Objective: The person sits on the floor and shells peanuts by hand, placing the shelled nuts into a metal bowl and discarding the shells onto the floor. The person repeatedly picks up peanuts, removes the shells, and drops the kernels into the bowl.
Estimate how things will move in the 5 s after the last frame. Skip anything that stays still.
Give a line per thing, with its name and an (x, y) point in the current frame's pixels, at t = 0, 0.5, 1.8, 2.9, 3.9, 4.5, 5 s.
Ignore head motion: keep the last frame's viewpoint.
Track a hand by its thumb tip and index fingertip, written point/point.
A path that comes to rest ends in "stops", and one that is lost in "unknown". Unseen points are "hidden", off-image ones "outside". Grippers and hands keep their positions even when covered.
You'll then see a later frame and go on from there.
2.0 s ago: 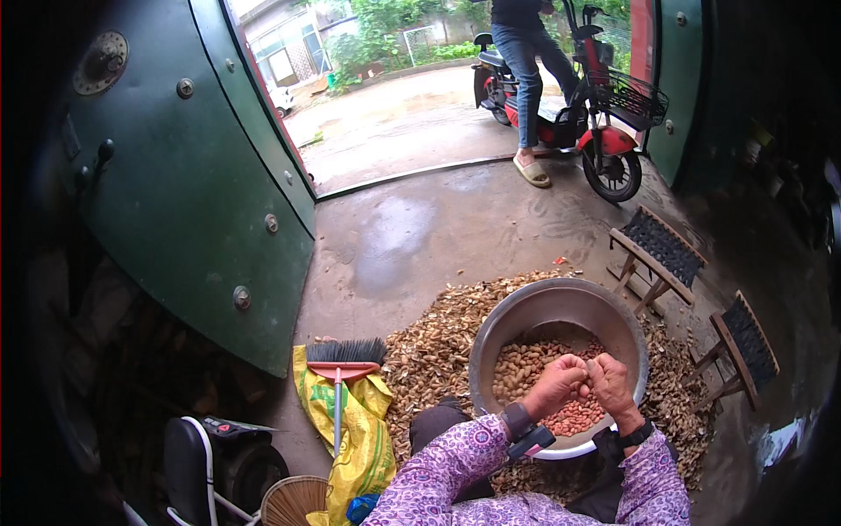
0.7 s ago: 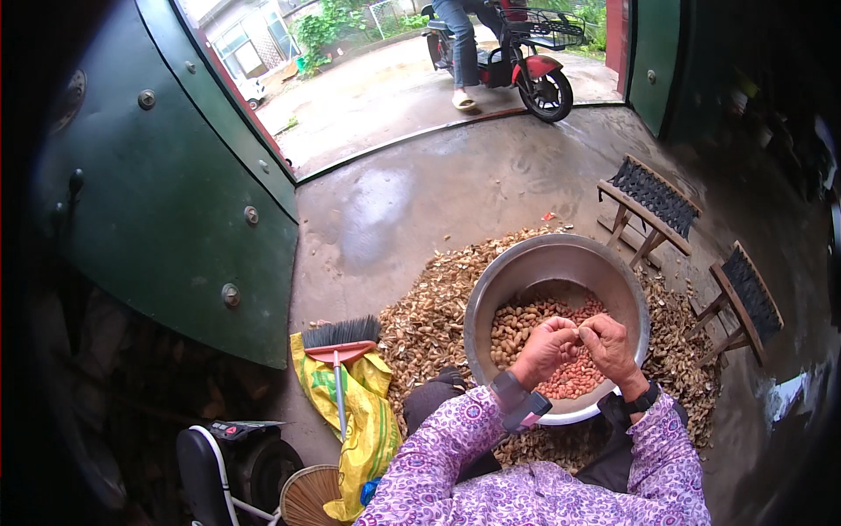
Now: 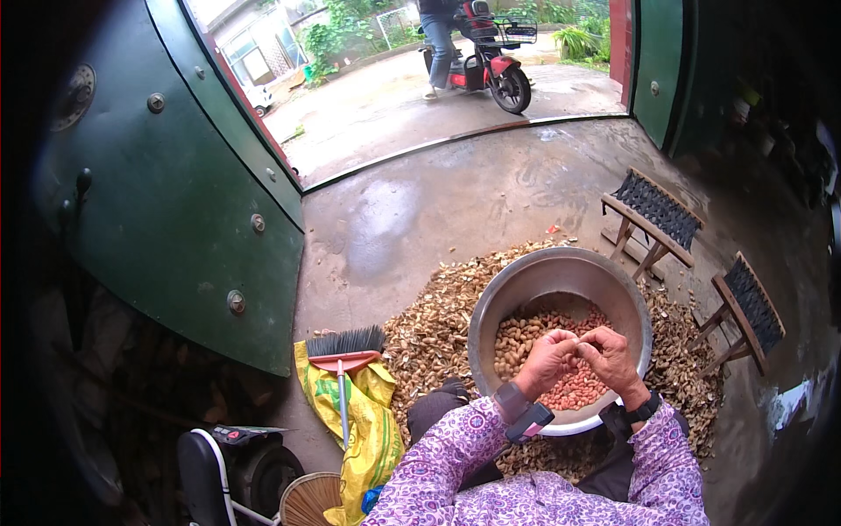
left hand: (576, 340)/(575, 339) (576, 340)/(574, 340) (576, 346)/(575, 345) (576, 342)/(575, 340) (584, 347)/(582, 348) (585, 351)/(583, 351) (586, 355)/(582, 356)

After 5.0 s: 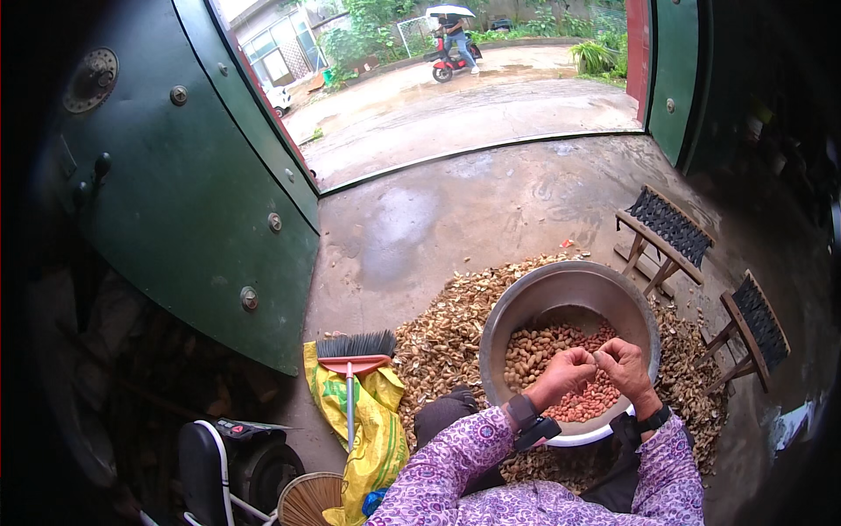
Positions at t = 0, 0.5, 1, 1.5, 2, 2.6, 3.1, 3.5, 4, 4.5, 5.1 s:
peanut in its shell: (594, 358) (594, 360) (593, 355) (595, 358) (597, 369) (588, 365) (580, 362) (573, 359) hidden hidden hidden
left hand: (596, 367)/(592, 368) (597, 373)/(594, 373) (595, 367)/(590, 368) (596, 371)/(592, 369) (595, 398)/(598, 391) (587, 439)/(587, 436) (573, 373)/(571, 371) (573, 361)/(572, 358) (549, 356)/(554, 355) (492, 322)/(503, 323) (476, 312)/(492, 315)
right hand: (598, 354)/(600, 359) (598, 356)/(601, 360) (597, 353)/(598, 356) (601, 355)/(604, 357) (602, 358)/(606, 361) (602, 359)/(605, 364) (603, 354)/(605, 356) (590, 381)/(593, 383) (586, 404)/(586, 398) (579, 398)/(581, 393) (617, 381)/(606, 393)

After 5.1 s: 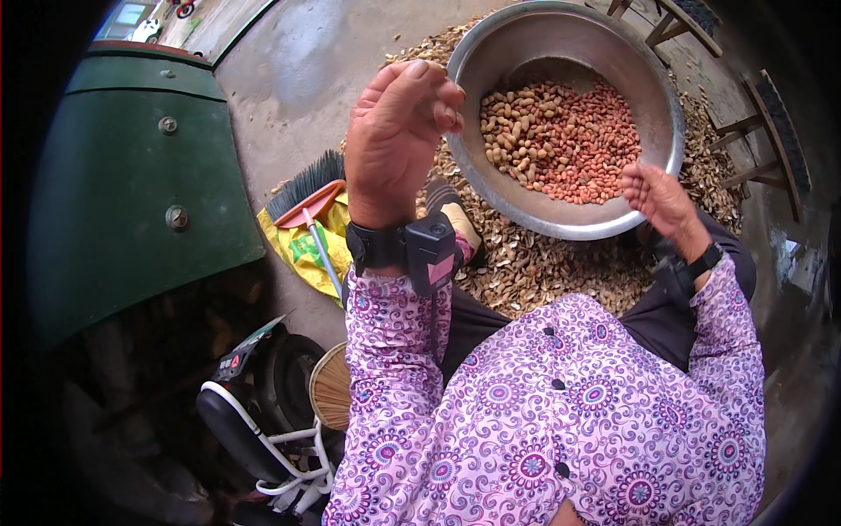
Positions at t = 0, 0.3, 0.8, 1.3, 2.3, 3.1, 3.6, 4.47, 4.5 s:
left hand: (407, 71)/(437, 69) (385, 72)/(414, 66) (351, 91)/(383, 80) (362, 119)/(383, 123) (359, 261)/(399, 266) (404, 131)/(423, 135) (559, 124)/(558, 128) (509, 102)/(523, 104) (511, 102)/(524, 105)
right hand: (641, 158)/(628, 172) (596, 232)/(583, 252) (587, 239)/(585, 264) (605, 233)/(589, 250) (605, 179)/(586, 195) (697, 114)/(682, 129) (712, 118)/(696, 133) (654, 132)/(650, 146) (658, 133)/(654, 147)

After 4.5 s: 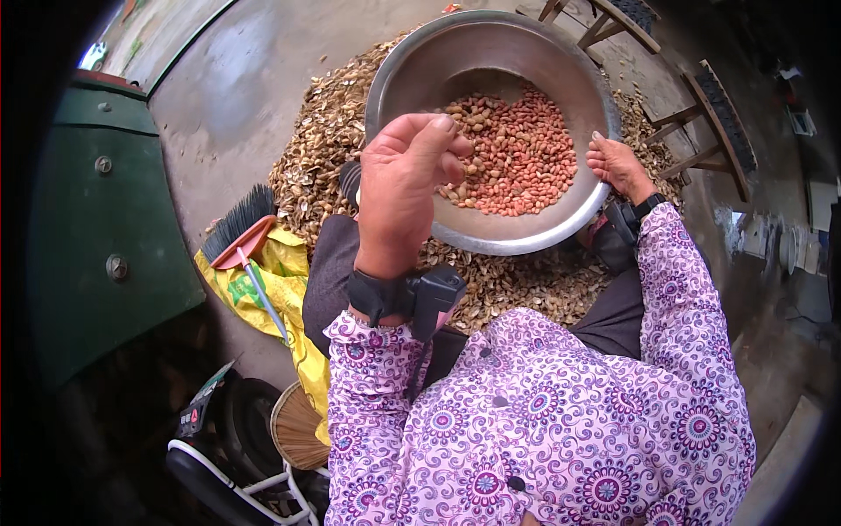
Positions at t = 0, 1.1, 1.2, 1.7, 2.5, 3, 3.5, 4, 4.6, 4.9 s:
peanut in its shell: (456, 125) (403, 143) (402, 143) (400, 144) (397, 145) (412, 128) hidden hidden hidden hidden
left hand: (438, 121)/(452, 123) (390, 142)/(405, 142) (378, 145)/(392, 143) (366, 152)/(382, 150) (379, 146)/(398, 144) (397, 130)/(412, 130) (534, 89)/(541, 106) (574, 102)/(609, 110) (575, 111)/(594, 121) (574, 114)/(593, 122)
right hand: (594, 133)/(590, 147) (486, 187)/(473, 162) (489, 191)/(471, 171) (462, 206)/(453, 194) (494, 218)/(494, 214) (511, 218)/(511, 217) (533, 157)/(530, 139) (583, 129)/(583, 123) (592, 123)/(578, 95) (610, 113)/(597, 85)

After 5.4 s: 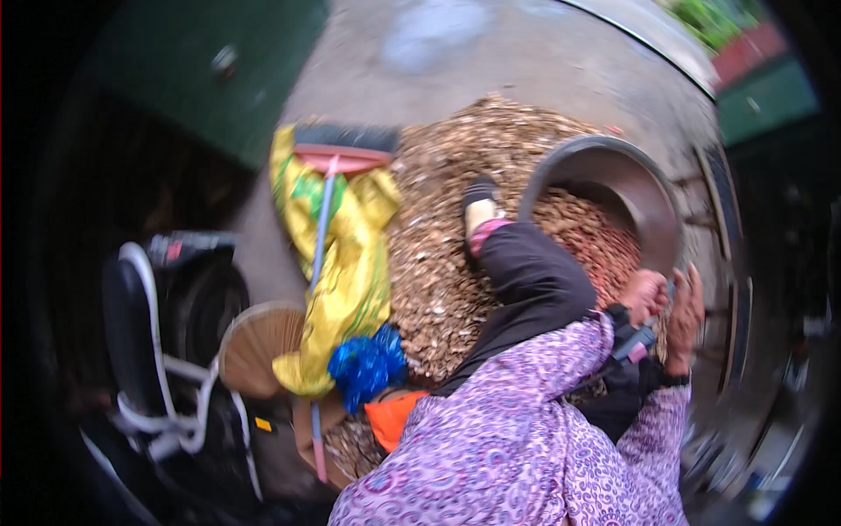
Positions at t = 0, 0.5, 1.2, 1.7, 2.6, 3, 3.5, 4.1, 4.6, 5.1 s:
peanut in its shell: hidden hidden hidden (626, 212) (663, 253) (682, 276) (678, 336) (675, 340) hidden hidden
left hand: (665, 284)/(661, 284) (612, 229)/(618, 230) (598, 176)/(600, 186) (628, 204)/(627, 214) (637, 248)/(633, 250) (668, 286)/(666, 290) (674, 342)/(662, 343) (676, 344)/(675, 345) (678, 327)/(672, 328) (669, 313)/(666, 317)
right hand: (683, 286)/(686, 266) (614, 232)/(622, 218) (612, 220)/(603, 210) (664, 245)/(648, 244) (653, 243)/(640, 239) outside/(722, 505) (704, 415)/(707, 374) (685, 344)/(672, 321) (686, 343)/(664, 301) (690, 326)/(656, 301)

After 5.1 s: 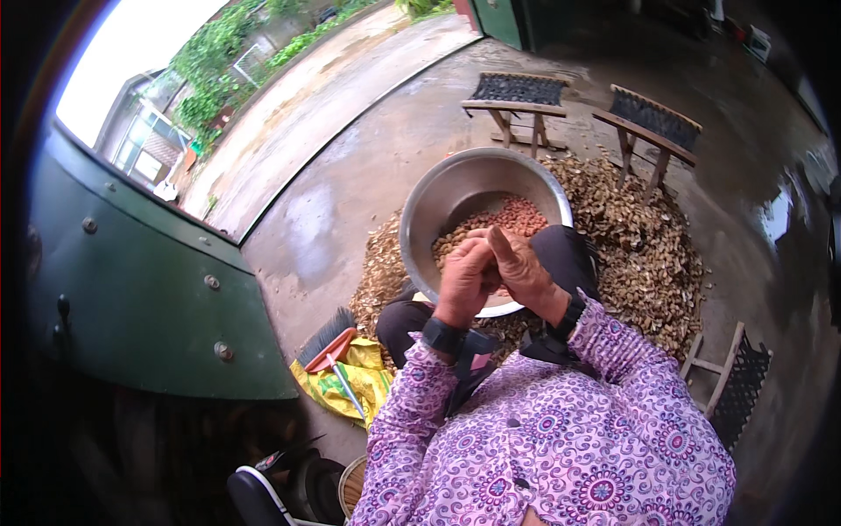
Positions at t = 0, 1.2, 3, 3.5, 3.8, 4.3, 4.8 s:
peanut in its shell: hidden hidden (454, 269) (443, 278) (409, 273) (434, 258) (460, 251)
left hand: (487, 240)/(495, 242) (450, 264)/(462, 271) (453, 267)/(459, 278) (435, 273)/(446, 279) (408, 268)/(416, 278) (428, 255)/(437, 263) (452, 250)/(466, 259)
right hand: (494, 230)/(472, 246) (429, 319)/(424, 297) unknown

